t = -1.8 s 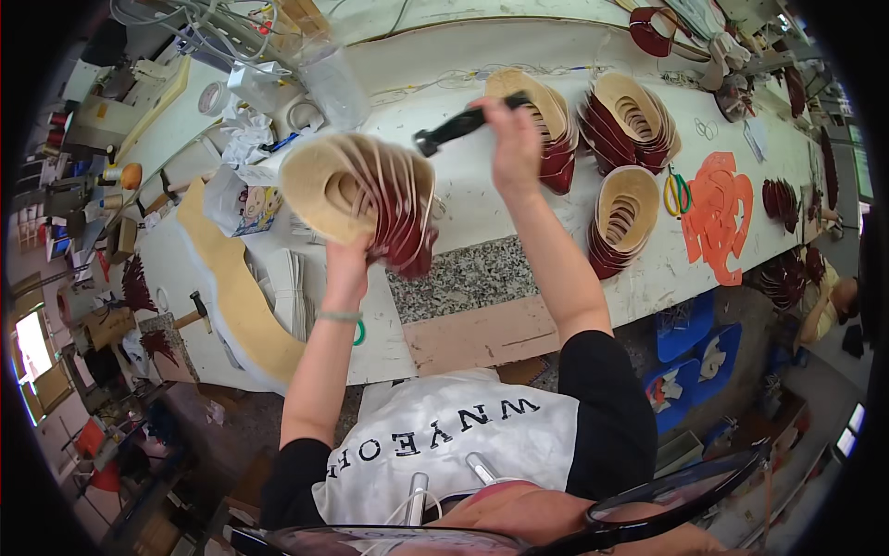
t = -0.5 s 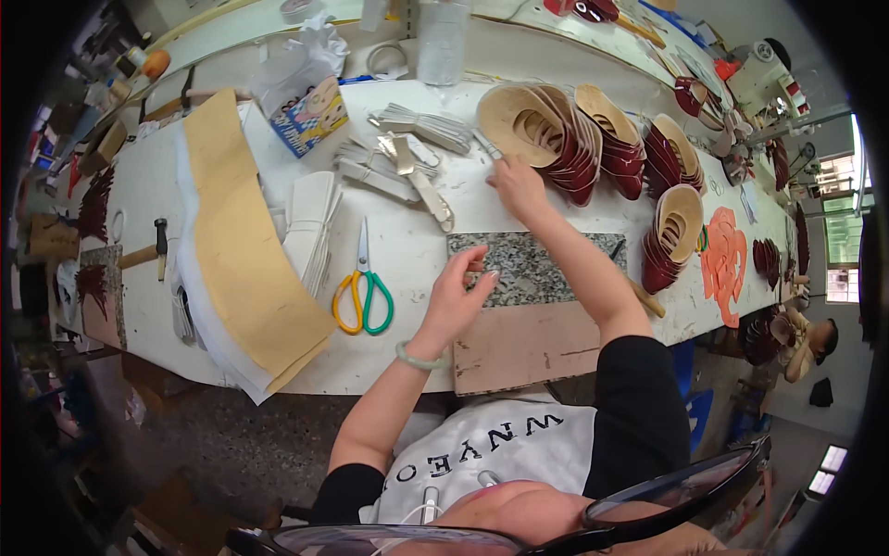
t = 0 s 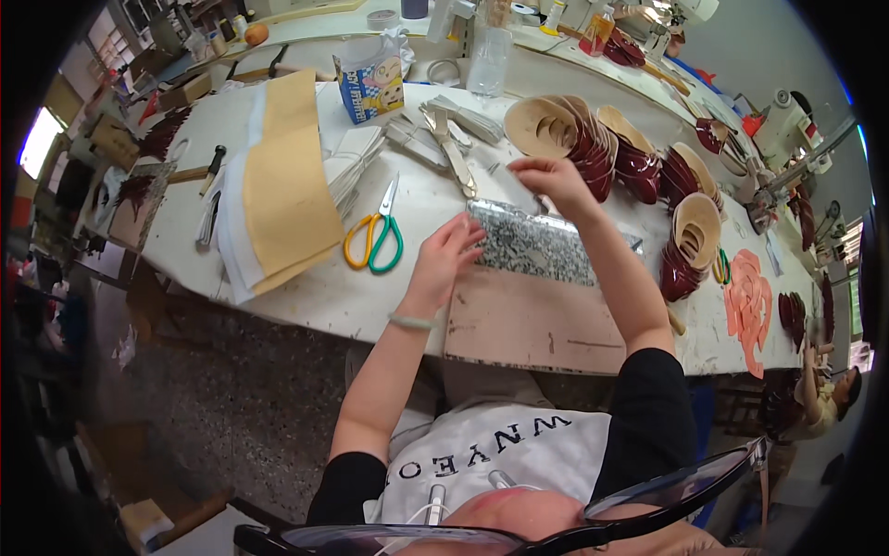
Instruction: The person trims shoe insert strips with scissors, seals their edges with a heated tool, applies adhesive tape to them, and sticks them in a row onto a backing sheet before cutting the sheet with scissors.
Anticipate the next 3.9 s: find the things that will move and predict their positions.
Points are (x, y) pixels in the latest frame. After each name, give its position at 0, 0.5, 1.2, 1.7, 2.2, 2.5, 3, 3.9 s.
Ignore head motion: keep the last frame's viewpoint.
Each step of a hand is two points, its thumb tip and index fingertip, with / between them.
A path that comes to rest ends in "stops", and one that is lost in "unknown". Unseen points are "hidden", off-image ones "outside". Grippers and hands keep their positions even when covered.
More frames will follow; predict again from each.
green and yellow scissors: (378, 229) (378, 229) (378, 229) (378, 229) (378, 229) (378, 229) (441, 276) (557, 318)
bunch of white and gold strips: (538, 199) (488, 335) (532, 349) (560, 345) (449, 309) (374, 328) (394, 330) (488, 333)
left hand: (467, 222)/(475, 217) (475, 310)/(499, 312) (533, 349)/(542, 337) (569, 346)/(571, 339) (435, 293)/(455, 285) (357, 323)/(371, 300) (376, 324)/(397, 301) (487, 321)/(503, 320)
right hand: (518, 177)/(510, 172) (497, 317)/(496, 306) (621, 240)/(625, 231) (579, 341)/(578, 320) (532, 279)/(532, 267) (357, 240)/(378, 221) (458, 299)/(448, 236) (559, 350)/(551, 306)

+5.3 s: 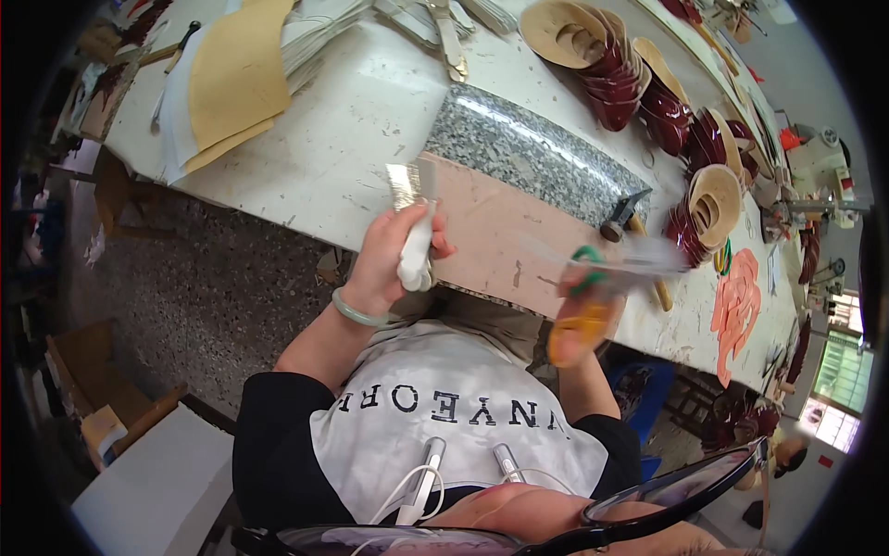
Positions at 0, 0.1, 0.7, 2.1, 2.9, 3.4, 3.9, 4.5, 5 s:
green and yellow scissors: (590, 292) (649, 267) (388, 228) (357, 123) (357, 123) (357, 123) (345, 125) (393, 174) (448, 193)
bunch of white and gold strips: (414, 225) (366, 215) (241, 256) (468, 215) (417, 193) (424, 220) (338, 229) (297, 235) (332, 238)
left hand: (418, 207)/(440, 211) (369, 196)/(389, 197) (283, 234)/(278, 217) (464, 225)/(479, 210) (427, 199)/(436, 184) (420, 191)/(446, 188) (355, 203)/(364, 188) (297, 197)/(326, 181) (332, 199)/(367, 197)
right hand: (547, 351)/(591, 256) (638, 351)/(654, 219) (424, 259)/(373, 211) (481, 215)/(481, 192) (479, 177)/(485, 155) (490, 196)/(487, 158) (386, 140)/(381, 115) (426, 218)/(402, 162) (465, 233)/(443, 176)

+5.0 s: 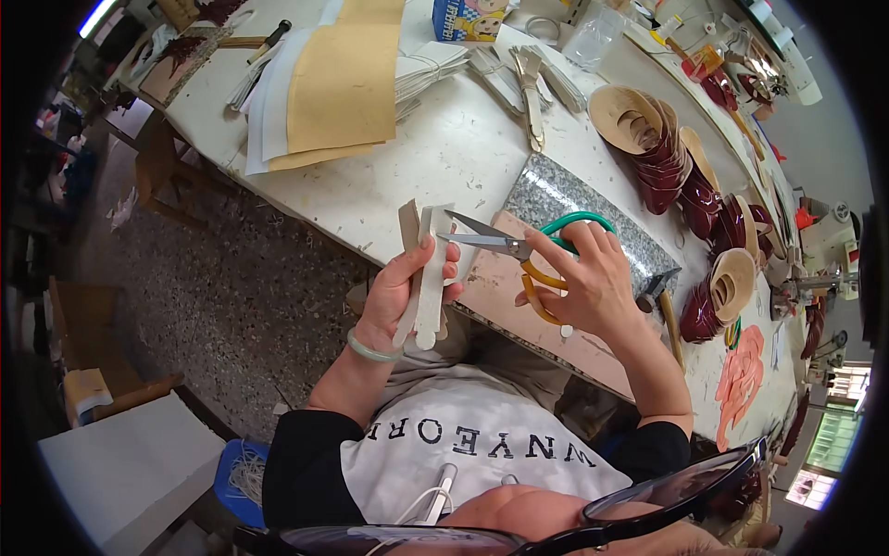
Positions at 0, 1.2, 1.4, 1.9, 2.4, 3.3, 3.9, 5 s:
hammer with wooden handle: (665, 306) (665, 306) (665, 306) (665, 306) (665, 306) (665, 306) (661, 313) (630, 362)
green and yellow scissors: (532, 253) (464, 170) (451, 179) stops
bunch of white and gold strips: (425, 274) (361, 273) (400, 284) (454, 278) (557, 283) (590, 259) stops
gold strip with rounded tab: hidden hidden hidden hidden hidden (570, 307) (553, 310) (564, 337)
left hand: (416, 236)/(447, 242) (351, 255)/(362, 233) (400, 271)/(413, 252) (458, 255)/(482, 246) (547, 277)/(552, 264) (521, 300)/(530, 292) (507, 276)/(533, 270) (564, 338)/(581, 335)
right hand: (531, 290)/(529, 237) (462, 199)/(481, 163) (450, 207)/(457, 185) (606, 299)/(601, 285) (574, 291)/(580, 260) (600, 336)/(623, 319) (647, 291)/(657, 272) (605, 342)/(617, 350)

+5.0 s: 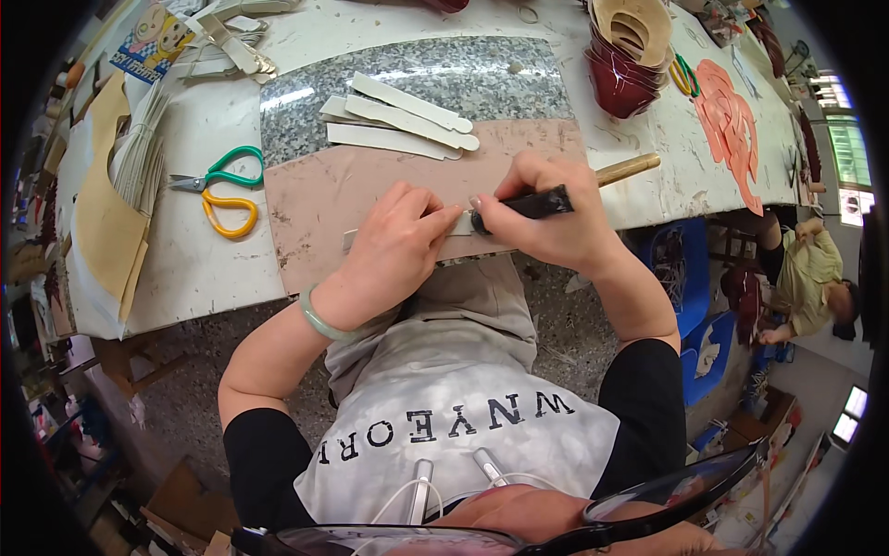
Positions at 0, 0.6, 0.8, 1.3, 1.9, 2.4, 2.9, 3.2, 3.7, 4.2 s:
hammer with wooden handle: (545, 200) (540, 199) (546, 196) (544, 212) (548, 214) (531, 200) (507, 202) (490, 200) (468, 194) (444, 202)
gold strip with rounded tab: (444, 227) (446, 226) (446, 226) (451, 228) (454, 226) (446, 224) (429, 226) (420, 225) (403, 225) (381, 230)
left hand: (444, 228)/(460, 211) (436, 252)/(459, 221) (436, 252)/(454, 224) (450, 237)/(456, 224) (447, 237)/(453, 225) (428, 240)/(437, 223) (414, 242)/(419, 226) (405, 239)/(412, 223) (383, 237)/(388, 225) (377, 241)/(377, 228)
right hand: (481, 204)/(509, 201) (483, 188)/(505, 194) (483, 188)/(509, 196) (482, 212)/(505, 212) (482, 211)/(503, 214) (471, 202)/(494, 206) (447, 208)/(467, 207) (431, 208)/(456, 207) (408, 205)/(429, 205) (384, 213)/(403, 210)

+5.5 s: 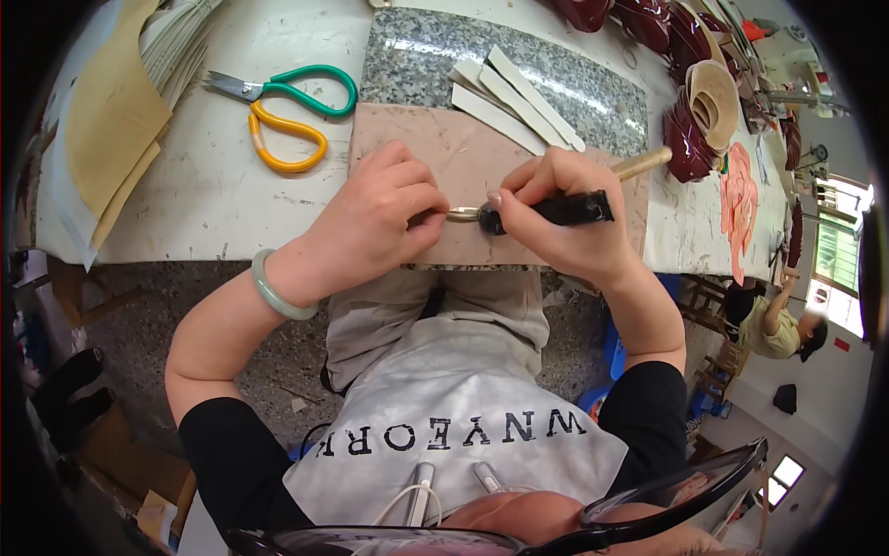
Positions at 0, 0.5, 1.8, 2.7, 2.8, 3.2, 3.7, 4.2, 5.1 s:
hammer with wooden handle: (567, 210) (557, 203) (505, 204) (658, 226) (657, 227) (655, 232) (630, 221) (619, 202) (628, 222)
gold strip with rounded tab: (463, 214) (461, 212) (428, 207) (456, 27) (440, 31) (451, 36) stops
gold strip with rounded tab: hidden hidden hidden hidden hidden (554, 129) (554, 216) (547, 220) (544, 213)
left hand: (432, 221)/(441, 209) (439, 220)/(445, 208) (408, 211)/(411, 197) (408, 40)/(397, 42) (403, 47)/(390, 44) (537, 125)/(556, 120) (518, 220)/(533, 201) (492, 229)/(526, 214) (513, 223)/(516, 215)
right hand: (496, 204)/(524, 214) (490, 195)/(516, 205) (440, 194)/(467, 203) (639, 195)/(648, 212) (639, 194)/(647, 212) (634, 202)/(640, 215) (587, 204)/(599, 211) (569, 181)/(586, 194) (569, 201)/(585, 212)

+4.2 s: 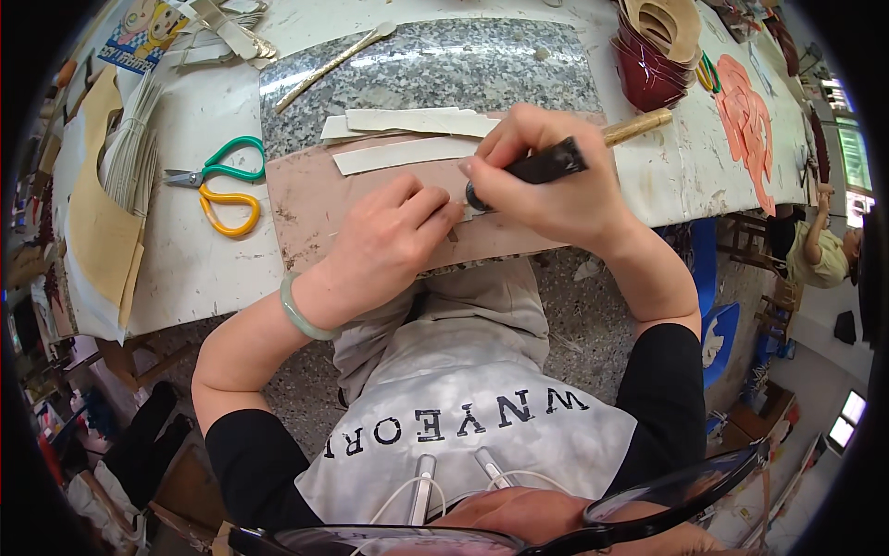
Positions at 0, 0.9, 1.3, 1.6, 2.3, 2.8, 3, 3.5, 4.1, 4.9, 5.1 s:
hammer with wooden handle: (542, 167) (552, 189) (515, 178) (498, 175) (423, 188) (383, 201) (375, 219) (478, 168) (625, 191) (553, 178) (550, 173)
gold strip with rounded tab: (456, 215) (441, 211) (414, 219) (397, 220) (330, 240) (306, 255) (301, 256) (350, 253) (337, 79) stops
gold strip with rounded tab: hidden hidden hidden hidden hidden hidden hidden hidden (454, 127) (443, 215) (443, 216)
left hand: (428, 234)/(455, 210) (443, 223)/(445, 214) (412, 231)/(417, 216) (399, 232)/(402, 219) (358, 249)/(356, 234) (338, 257)/(335, 246) (334, 256)/(332, 242) (349, 243)/(341, 233) (452, 126)/(462, 103) (447, 218)/(463, 198) (435, 235)/(465, 212)
right hand: (472, 165)/(498, 171) (472, 188)/(496, 193) (443, 186)/(473, 187) (430, 187)/(458, 186) (367, 213)/(388, 208) (336, 224)/(356, 217) (320, 241)/(338, 238) (410, 191)/(434, 191) (595, 164)/(614, 178) (494, 176)/(517, 181) (492, 169)/(515, 176)

